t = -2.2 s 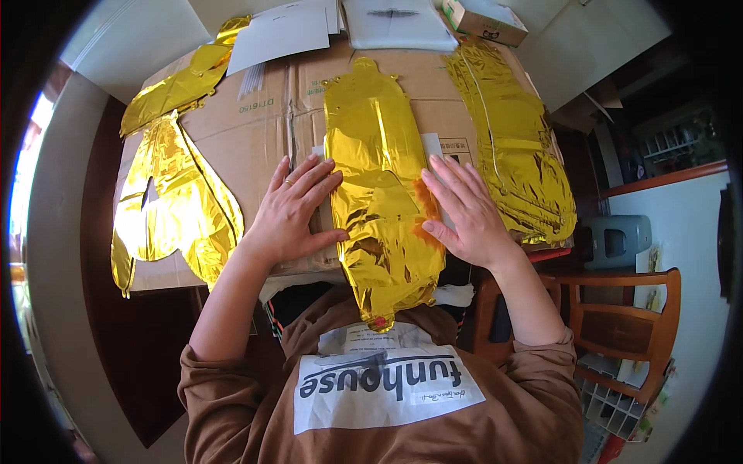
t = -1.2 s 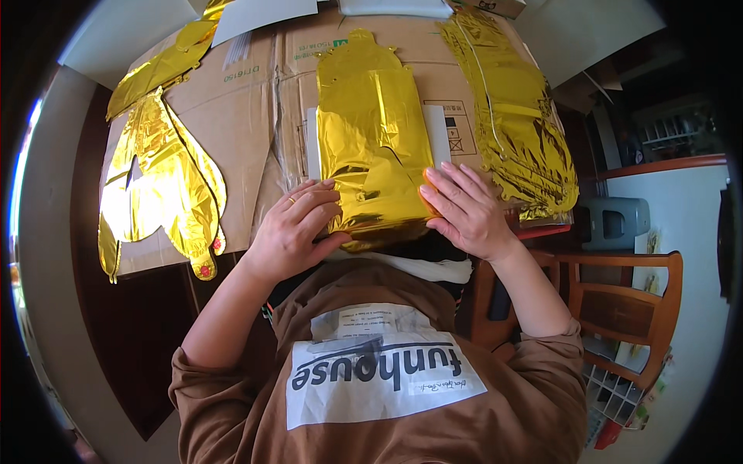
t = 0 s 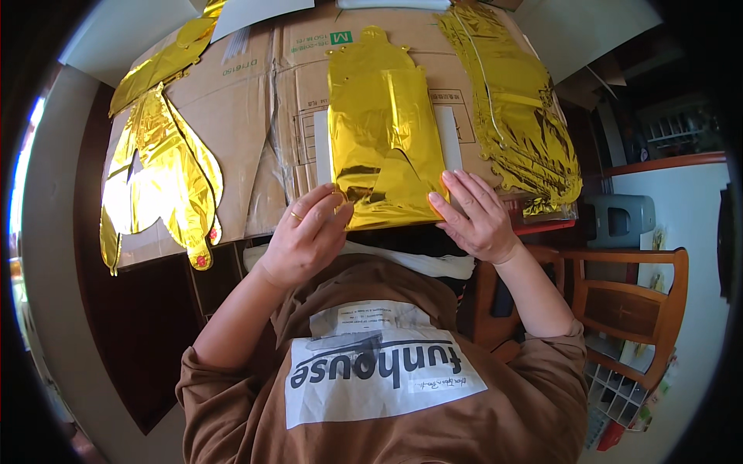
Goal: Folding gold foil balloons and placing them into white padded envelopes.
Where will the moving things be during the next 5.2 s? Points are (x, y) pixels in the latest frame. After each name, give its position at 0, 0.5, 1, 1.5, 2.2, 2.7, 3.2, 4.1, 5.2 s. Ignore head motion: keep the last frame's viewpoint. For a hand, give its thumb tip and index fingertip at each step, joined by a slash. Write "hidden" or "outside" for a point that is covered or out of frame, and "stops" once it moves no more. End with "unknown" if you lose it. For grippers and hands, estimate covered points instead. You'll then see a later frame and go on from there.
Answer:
gold foil balloon: (385, 139) (389, 134) (387, 133) (396, 146) (374, 112) (375, 99) (372, 92) (368, 112) hidden
white cardboard sheet: (447, 142) (452, 142) (450, 140) (459, 162) (438, 119) (438, 118) (433, 98) (433, 98) (441, 129)
left hand: (336, 229)/(349, 205) (339, 221)/(348, 197) (339, 221)/(345, 196) (339, 228)/(346, 214) (318, 194)/(331, 176) (381, 186)/(395, 131) (381, 186)/(385, 123) (337, 130)/(294, 83) unknown
right hand: (443, 219)/(432, 194) (443, 211)/(439, 189) (445, 209)/(443, 190) (461, 219)/(459, 205) (446, 186)/(435, 169) (450, 190)/(437, 170) (397, 176)/(415, 115) (390, 181)/(412, 121) (450, 177)/(456, 188)

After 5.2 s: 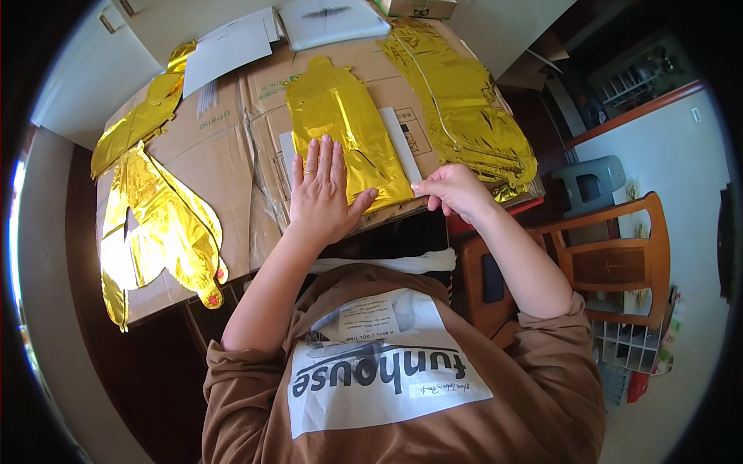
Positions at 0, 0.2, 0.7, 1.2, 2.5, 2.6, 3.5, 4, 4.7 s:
gold foil balloon: hidden hidden (345, 136) hidden (356, 136) (357, 136) (369, 136) (360, 141) (366, 144)
white cardboard sheet: (401, 145) (401, 144) (421, 130) (485, 171) (380, 224) (381, 224) (374, 228) (380, 231) (404, 225)
right hand: (416, 186)/(423, 194) (415, 184)/(422, 192) (463, 145)/(467, 147) (538, 200)/(533, 191) (407, 198)/(413, 163) (404, 191)/(409, 152) unknown

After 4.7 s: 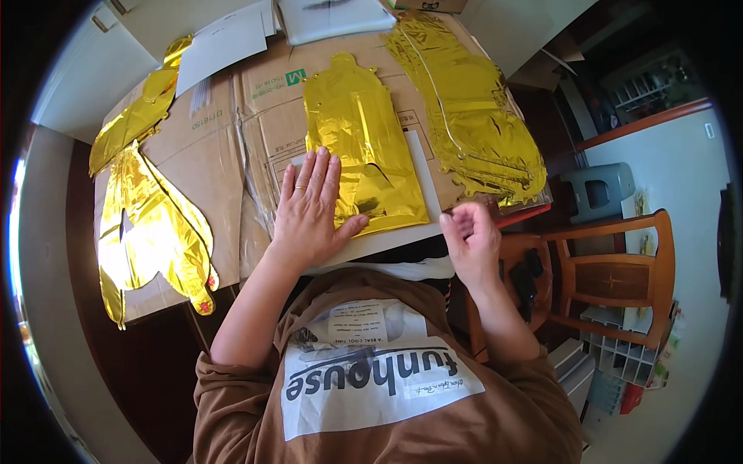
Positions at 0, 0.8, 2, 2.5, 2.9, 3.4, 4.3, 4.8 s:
gold foil balloon: (362, 148) (339, 223) (350, 268) (357, 306) (355, 312) (344, 293) (332, 182) (325, 179)
white cardboard sheet: (401, 235) (411, 241) (421, 298) (423, 307) (419, 303) (417, 289) (397, 186) (354, 232)
left hand: (362, 215)/(332, 156) (302, 269)/(308, 264) (313, 293)/(301, 258) (315, 299)/(306, 273) (310, 294)/(299, 275) (291, 266)/(285, 257) (287, 164)/(264, 153) (318, 199)/(283, 143)
right hand: (435, 217)/(452, 207) (414, 281)/(411, 267) (399, 284)/(397, 228) (406, 292)/(400, 269) (408, 273)/(403, 258) (393, 237)/(380, 228) (370, 142)/(393, 135) unknown

